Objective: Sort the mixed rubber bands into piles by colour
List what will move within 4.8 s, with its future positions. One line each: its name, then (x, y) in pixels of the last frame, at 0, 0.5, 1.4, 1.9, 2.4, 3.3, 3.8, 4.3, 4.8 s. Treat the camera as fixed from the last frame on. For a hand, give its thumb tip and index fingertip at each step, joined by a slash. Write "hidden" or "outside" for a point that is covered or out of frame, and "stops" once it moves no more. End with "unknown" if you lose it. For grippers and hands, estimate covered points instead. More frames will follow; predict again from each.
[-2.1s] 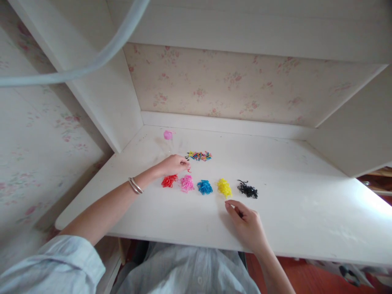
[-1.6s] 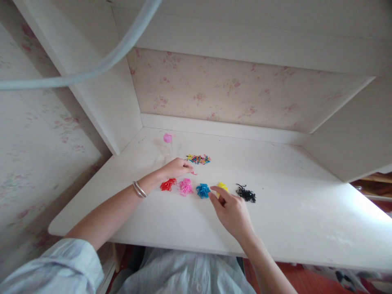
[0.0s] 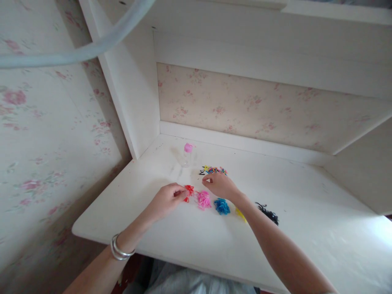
left hand: (188, 192)/(190, 196) (205, 193)/(204, 198) (194, 189)/(193, 194) (197, 194)/(194, 197) (198, 195)/(196, 200) (190, 190)/(192, 193) (215, 208)/(218, 204) (216, 207)/(214, 207) (215, 208)/(217, 209)
right hand: (205, 181)/(203, 182) (223, 192)/(218, 193) (235, 198)/(228, 201) (218, 207)/(216, 210) (219, 201)/(216, 202) (219, 211)/(220, 212) (225, 207)/(221, 205) (227, 206)/(223, 204) (276, 231)/(269, 229)

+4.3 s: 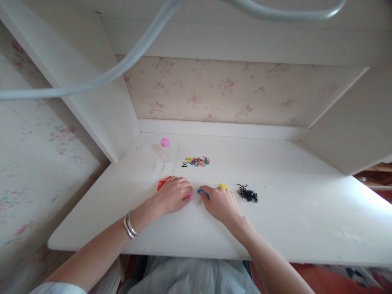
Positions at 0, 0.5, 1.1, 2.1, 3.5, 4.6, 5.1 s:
yellow rubber band: hidden hidden hidden (188, 166) (229, 187) hidden hidden
left hand: (193, 196)/(193, 196) (189, 198)/(193, 198) (169, 218)/(174, 217) (166, 218)/(171, 219) (180, 189)/(183, 194) (190, 160)/(190, 160) (190, 159)/(189, 155)
right hand: (204, 193)/(203, 192) (250, 208)/(246, 208) (220, 195)/(219, 196) (191, 169)/(190, 172) (235, 188)/(231, 190) (247, 216)/(244, 215) (247, 214)/(242, 214)

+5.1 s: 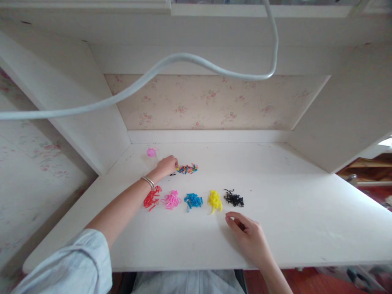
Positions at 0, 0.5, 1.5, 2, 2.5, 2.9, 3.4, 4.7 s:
yellow rubber band: (177, 165) (176, 164) (214, 193) hidden hidden hidden hidden hidden
left hand: (178, 167)/(177, 163) (176, 162)/(176, 161) (215, 192)/(214, 195) (171, 188)/(176, 190) (138, 212)/(143, 209) (140, 214)/(147, 211) (141, 215)/(148, 214) (159, 193)/(164, 193)
right hand: (229, 219)/(226, 219) (228, 219)/(226, 220) (228, 218)/(225, 219) (220, 211)/(218, 213) (181, 169)/(180, 170) (180, 168)/(179, 168) (180, 162)/(180, 163) (223, 192)/(220, 192)

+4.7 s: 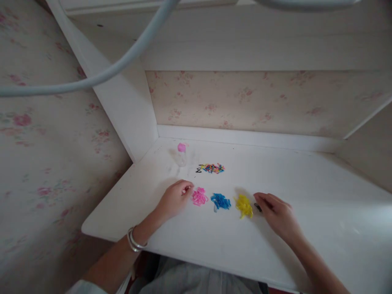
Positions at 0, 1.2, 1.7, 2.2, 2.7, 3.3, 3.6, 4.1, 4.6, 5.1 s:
yellow rubber band: hidden hidden (202, 167) (244, 198) hidden hidden hidden hidden hidden hidden
yellow rubber band: hidden hidden hidden hidden hidden hidden hidden hidden (216, 172) (244, 197)
right hand: (258, 198)/(253, 198) (263, 206)/(256, 201) (264, 204)/(258, 201) (268, 203)/(262, 200) (264, 202)/(257, 199) (212, 171)/(209, 172) (204, 166)/(204, 167) (201, 166)/(203, 162) (218, 172)/(219, 176) (248, 195)/(247, 200)

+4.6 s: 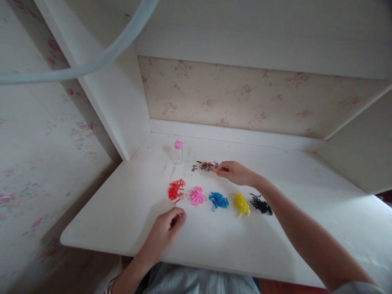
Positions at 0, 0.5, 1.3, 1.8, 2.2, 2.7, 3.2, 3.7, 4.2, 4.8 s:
yellow rubber band: (216, 171) (243, 196) hidden hidden hidden hidden hidden hidden hidden hidden
yellow rubber band: hidden hidden hidden hidden (201, 161) (223, 171) (243, 196) hidden hidden hidden
left hand: (186, 215)/(186, 222) (190, 215)/(189, 222) (204, 164)/(204, 164) (204, 164)/(202, 160) (203, 161)/(201, 157) (223, 172)/(223, 174) (242, 191)/(242, 196) (198, 211)/(201, 214) (184, 217)/(187, 218) (184, 215)/(188, 217)
right hand: (218, 171)/(218, 175) (248, 193)/(245, 199) (277, 185)/(274, 184) (277, 186)/(272, 186) (275, 186)/(270, 186) (272, 186)/(267, 187) (272, 187)/(267, 187) (254, 177)/(250, 177) (210, 162)/(209, 162) (203, 162)/(203, 163)

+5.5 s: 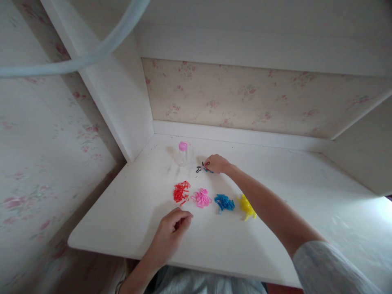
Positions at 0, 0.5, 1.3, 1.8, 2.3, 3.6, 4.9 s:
left hand: (191, 218)/(195, 223) (191, 217)/(194, 221) (192, 218)/(195, 220) (192, 218)/(195, 223) (192, 219)/(195, 223) (211, 180)/(211, 183) (195, 180)/(197, 179)
right hand: (206, 167)/(207, 166) (207, 167)/(208, 167) (208, 165)/(210, 166) (206, 166)/(207, 164) (207, 161)/(206, 163) (282, 226)/(277, 222) (274, 215)/(268, 212)

